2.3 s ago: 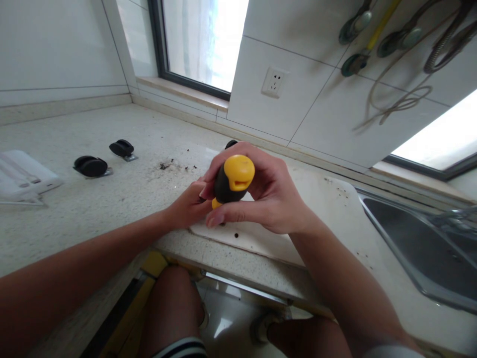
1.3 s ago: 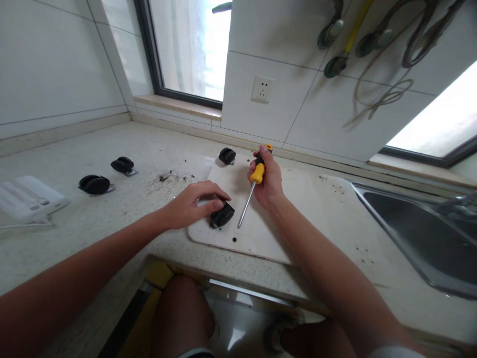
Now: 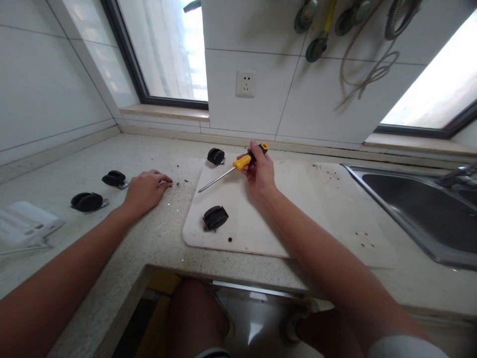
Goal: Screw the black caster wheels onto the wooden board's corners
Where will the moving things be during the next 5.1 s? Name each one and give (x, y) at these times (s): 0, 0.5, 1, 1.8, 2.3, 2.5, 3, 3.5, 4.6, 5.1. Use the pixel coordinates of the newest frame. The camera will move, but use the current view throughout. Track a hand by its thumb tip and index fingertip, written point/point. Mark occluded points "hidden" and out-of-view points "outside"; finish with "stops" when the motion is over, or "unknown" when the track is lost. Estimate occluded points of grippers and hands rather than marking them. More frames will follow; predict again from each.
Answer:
yellow and black screwdriver: (241, 163) (241, 163) (241, 163) (241, 162) (236, 158) (235, 158) (234, 157) (234, 156) (252, 151) (259, 152)
black caster wheel: (215, 218) (215, 218) (215, 218) (215, 218) (215, 218) (215, 218) (215, 218) (215, 218) (215, 218) (205, 218)
small dark screw: hidden hidden hidden (174, 178) (186, 172) (188, 170) (189, 169) (189, 168) (202, 151) (214, 159)
left hand: (170, 181)/(171, 184) (171, 184)/(171, 185) (169, 182)/(170, 182) (176, 180)/(173, 177) (188, 175)/(186, 171) (187, 175)/(185, 168) (186, 173)/(185, 168) (187, 172)/(184, 167) (221, 208)/(213, 205) (202, 238)/(216, 217)
right hand: (248, 134)/(250, 150) (249, 133)/(249, 150) (249, 134)/(249, 150) (251, 134)/(250, 150) (249, 135)/(246, 150) (247, 136)/(246, 150) (246, 136)/(246, 150) (245, 138)/(245, 148) (267, 138)/(264, 146) (277, 133)/(273, 146)

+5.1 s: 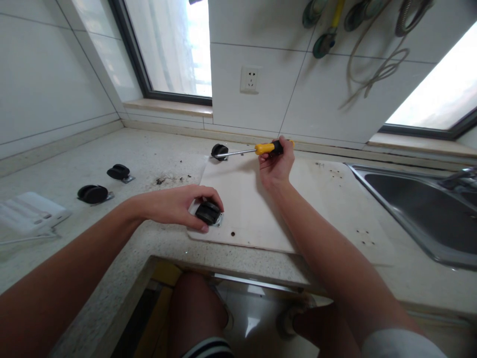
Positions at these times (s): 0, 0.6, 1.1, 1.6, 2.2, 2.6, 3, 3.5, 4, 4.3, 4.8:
yellow and black screwdriver: (263, 149) (265, 158) (201, 141) (186, 154) (168, 168) (169, 171) (178, 173) (181, 179) (190, 173) (191, 170) (181, 174)
black caster wheel: (209, 213) (221, 218) (224, 218) (226, 217) (225, 217) (224, 217) (223, 218) (222, 218) (221, 218) (221, 218) hidden
small dark screw: (218, 155) (223, 194) hidden hidden hidden hidden hidden hidden hidden hidden hidden
left hand: (206, 232)/(220, 213) (215, 232)/(224, 211) (222, 236)/(226, 214) (221, 234)/(229, 217) (223, 234)/(231, 214) unknown
right hand: (282, 130)/(277, 143) (280, 123)/(273, 141) (166, 129)/(191, 133) (156, 152)/(172, 144) (160, 169)/(122, 158) (161, 168)/(134, 161) (169, 173)/(141, 172) (179, 174)/(138, 160) (164, 180)/(145, 159) (171, 173)/(150, 148) (168, 177)/(135, 154)

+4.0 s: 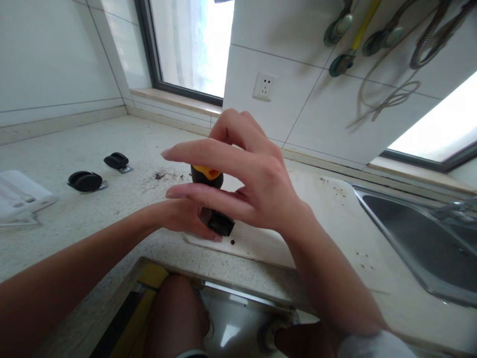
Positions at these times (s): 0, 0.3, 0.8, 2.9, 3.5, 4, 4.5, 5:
yellow and black screwdriver: (207, 178) (209, 175) (199, 179) (202, 181) (202, 162) (250, 150) (255, 164) (255, 164)
right hand: (181, 184)/(160, 155) (190, 177)/(167, 145) (185, 180)/(151, 149) (166, 184)/(158, 154) (187, 173)/(171, 123) (264, 114)/(274, 106) (266, 132)/(267, 146) (266, 132)/(268, 145)

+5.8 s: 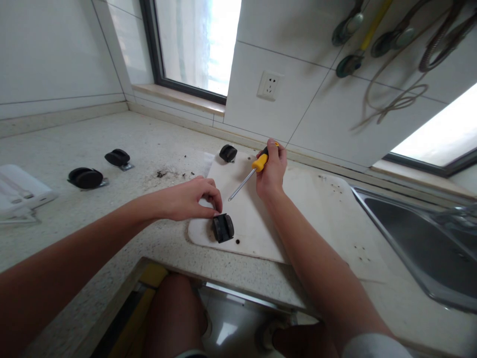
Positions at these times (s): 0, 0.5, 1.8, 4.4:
yellow and black screwdriver: (259, 164) (258, 164) (257, 166) (371, 220)
black caster wheel: (223, 228) (223, 228) (225, 227) (185, 204)
left hand: (218, 215)/(219, 215) (217, 216)/(220, 215) (216, 215)/(219, 215) (124, 174)/(81, 178)
right hand: (270, 133)/(271, 145) (269, 133)/(270, 145) (267, 134)/(270, 145) (368, 195)/(361, 198)

